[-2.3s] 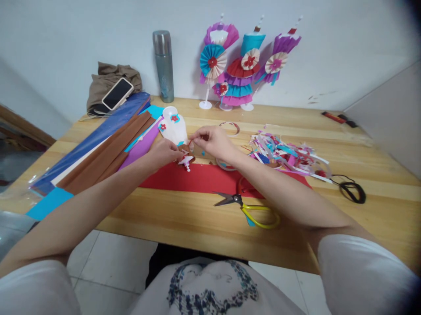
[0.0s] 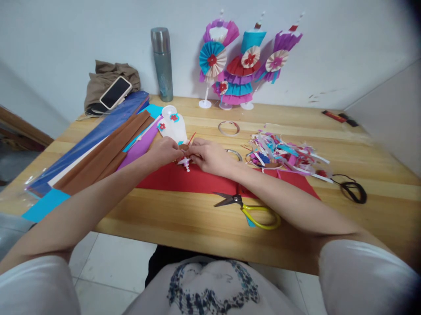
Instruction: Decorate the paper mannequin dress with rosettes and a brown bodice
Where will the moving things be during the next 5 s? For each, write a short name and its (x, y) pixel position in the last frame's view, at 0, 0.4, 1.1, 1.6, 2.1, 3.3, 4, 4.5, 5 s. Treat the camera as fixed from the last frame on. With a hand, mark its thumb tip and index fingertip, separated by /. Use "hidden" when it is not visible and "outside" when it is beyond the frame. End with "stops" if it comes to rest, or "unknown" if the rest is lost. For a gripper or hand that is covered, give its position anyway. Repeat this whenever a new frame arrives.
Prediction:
left hand: (181, 156)/(177, 161) (181, 156)/(176, 161) (183, 157)/(178, 162) (185, 155)/(177, 164) (184, 153)/(178, 158) (189, 147)/(174, 160) (181, 152)/(173, 160) (173, 158)/(178, 163) (177, 155)/(174, 161)
right hand: (193, 156)/(182, 157) (190, 156)/(183, 158) (193, 154)/(185, 159) (194, 156)/(184, 160) (194, 156)/(185, 160) (195, 156)/(189, 162) (192, 156)/(183, 157) (190, 154)/(185, 159) (185, 159)/(182, 156)

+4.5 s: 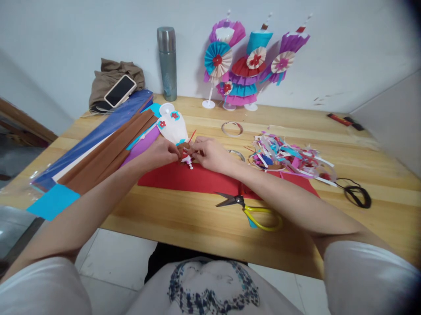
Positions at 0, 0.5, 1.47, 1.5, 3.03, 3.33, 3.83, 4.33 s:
left hand: (176, 157)/(181, 162) (180, 154)/(177, 160) (182, 156)/(177, 161) (182, 156)/(177, 161) (182, 157)/(176, 159) (181, 157)/(176, 159) (180, 158)/(177, 160) (162, 132)/(162, 134)
right hand: (192, 154)/(188, 158) (187, 158)/(184, 155) (194, 152)/(187, 156) (194, 152)/(187, 155) (190, 158)/(182, 160) (189, 159)/(184, 161) (189, 161)/(181, 163) (181, 113)/(168, 110)

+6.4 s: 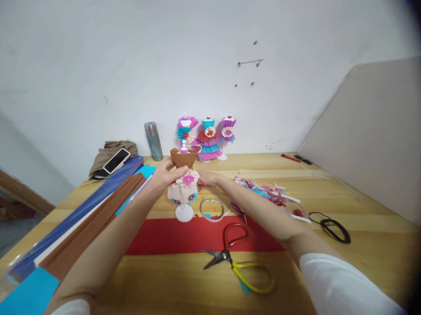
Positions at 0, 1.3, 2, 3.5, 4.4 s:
small mannequin in white paper dress with brown bodice: (184, 180) (211, 217) (204, 228) (204, 223) (197, 209)
left hand: (190, 168)/(189, 165) (172, 186)/(176, 182) (169, 205)/(168, 215) (178, 210)/(170, 214) (179, 164)/(177, 168)
right hand: (190, 182)/(193, 181) (167, 184)/(180, 186) (165, 217)/(167, 220) (187, 204)/(183, 196) (222, 185)/(220, 188)

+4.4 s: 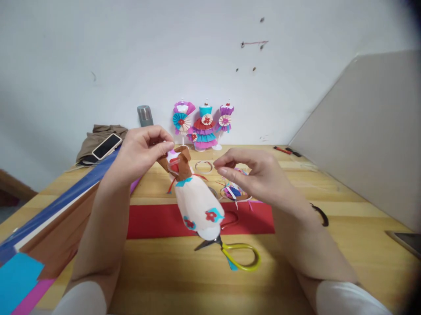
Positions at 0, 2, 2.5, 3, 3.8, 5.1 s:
small mannequin in white paper dress with brown bodice: (191, 193) hidden hidden (199, 192) (204, 192) (202, 195)

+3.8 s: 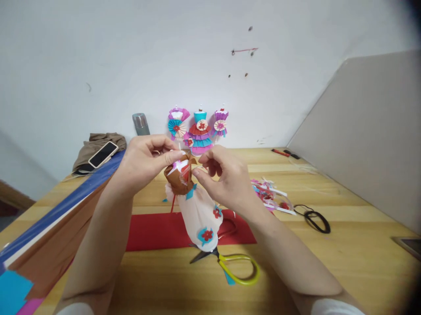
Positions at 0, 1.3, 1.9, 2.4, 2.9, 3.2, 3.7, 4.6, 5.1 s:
small mannequin in white paper dress with brown bodice: (193, 203) (192, 206) (187, 215) (188, 219) (188, 219) (187, 220) (183, 224) (192, 217) (192, 207)
left hand: (183, 154)/(178, 158) (177, 155)/(173, 161) (165, 163)/(161, 167) (169, 166)/(166, 170) (167, 168)/(164, 172) (167, 169)/(164, 172) (166, 170)/(161, 175) (169, 170)/(166, 175) (175, 189)/(176, 191)
right hand: (196, 168)/(201, 169) (196, 171)/(200, 178) (188, 185)/(186, 189) (187, 180)/(183, 186) (186, 180)/(183, 183) (185, 181)/(183, 191) (186, 187)/(186, 198) (192, 197)/(196, 216) (203, 207)/(204, 221)

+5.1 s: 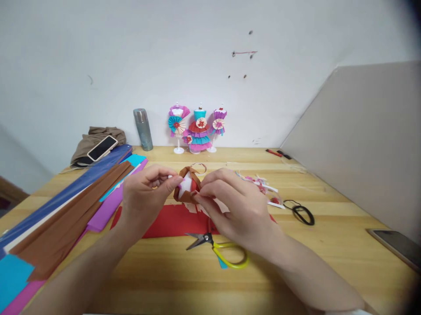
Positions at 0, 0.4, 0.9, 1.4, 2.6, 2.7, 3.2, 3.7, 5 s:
small mannequin in white paper dress with brown bodice: (192, 192) (195, 185) (197, 184) (198, 185) (206, 193) (206, 193) (208, 194) (211, 193) (206, 193)
left hand: (176, 177)/(178, 179) (181, 172)/(182, 174) (184, 174)/(185, 177) (184, 174)/(186, 179) (185, 174)/(188, 179) (185, 175)/(189, 181) (189, 177)/(191, 184) (184, 175)/(188, 180) (188, 176)/(191, 184)
right hand: (202, 192)/(203, 204) (208, 182)/(208, 192) (202, 176)/(204, 181) (200, 179)/(205, 183) (208, 182)/(208, 191) (209, 181)/(209, 190) (210, 179)/(210, 188) (209, 182)/(213, 189) (211, 178)/(211, 190)

